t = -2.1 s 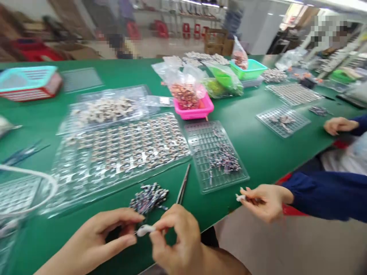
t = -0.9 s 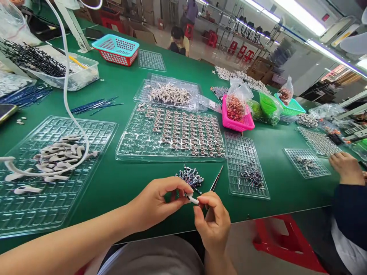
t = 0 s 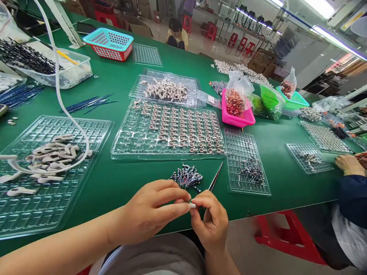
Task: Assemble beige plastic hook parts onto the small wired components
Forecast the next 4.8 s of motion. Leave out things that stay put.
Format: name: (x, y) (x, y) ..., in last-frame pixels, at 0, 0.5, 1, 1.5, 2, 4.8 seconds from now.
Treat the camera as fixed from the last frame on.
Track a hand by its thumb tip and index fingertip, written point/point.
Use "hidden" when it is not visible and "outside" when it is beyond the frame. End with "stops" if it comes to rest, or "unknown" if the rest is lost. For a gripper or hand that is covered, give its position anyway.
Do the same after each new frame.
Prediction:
beige plastic hook part: (192, 205) (192, 206) (192, 206) (187, 188) (184, 180) hidden
left hand: (181, 207)/(192, 210) (181, 217)/(190, 218) (181, 218)/(193, 216) (187, 194)/(184, 191) (185, 184)/(181, 186) unknown

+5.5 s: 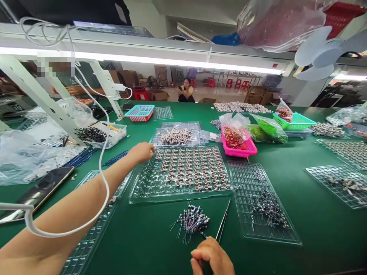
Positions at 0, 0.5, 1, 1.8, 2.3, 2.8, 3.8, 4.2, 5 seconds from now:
beige plastic hook part: hidden hidden (170, 215) hidden hidden hidden hidden hidden (185, 223)
small dark wired component: hidden hidden hidden hidden (194, 240) (194, 241) (197, 241) (200, 240) (212, 233)
left hand: (155, 153)/(153, 150) (153, 153)/(151, 152) (170, 215)/(176, 209) (184, 220)/(189, 226) (193, 241)/(188, 250) (194, 235)/(185, 247) (194, 236)/(188, 244) (192, 239)/(187, 246) (188, 227)/(197, 229)

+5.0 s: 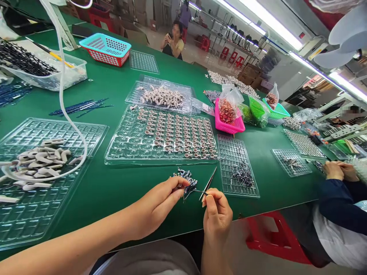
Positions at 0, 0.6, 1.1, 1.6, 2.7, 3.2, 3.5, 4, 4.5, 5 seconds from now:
beige plastic hook part: (180, 185) (183, 188) (182, 187) (182, 191) (187, 192) (188, 194) (188, 196) (190, 198) stops
small dark wired component: (202, 192) (195, 194) (194, 194) (192, 195) (193, 195) (193, 196) hidden hidden hidden hidden
left hand: (184, 188)/(190, 189) (185, 191)/(194, 182) (185, 191)/(193, 180) (182, 192)/(190, 193) (186, 195)/(189, 192) (185, 196)/(190, 194) (186, 198)/(191, 196) (188, 200)/(194, 197) (189, 201)/(195, 199) (190, 207)/(194, 195)
right hand: (209, 196)/(206, 199) (201, 201)/(199, 199) (199, 202)/(197, 200) (198, 201)/(196, 201) (197, 199)/(195, 202) (197, 199)/(195, 203) (195, 199)/(192, 202) (194, 202)/(192, 198) (193, 204)/(191, 199) (199, 200)/(197, 206)

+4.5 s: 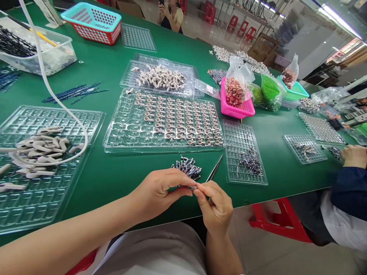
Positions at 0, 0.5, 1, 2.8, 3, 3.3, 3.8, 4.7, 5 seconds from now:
beige plastic hook part: hidden hidden hidden hidden hidden (139, 88) (187, 181) hidden hidden
left hand: (192, 190)/(198, 187) (193, 195)/(197, 183) (188, 187)/(190, 188) (135, 89)/(132, 84) (137, 91)/(132, 87) (140, 92)/(138, 92) (187, 183)/(189, 183) (185, 183)/(178, 194) (187, 186)/(178, 193)
right hand: (197, 192)/(194, 188) (202, 188)/(201, 193) (203, 187)/(201, 193) unknown

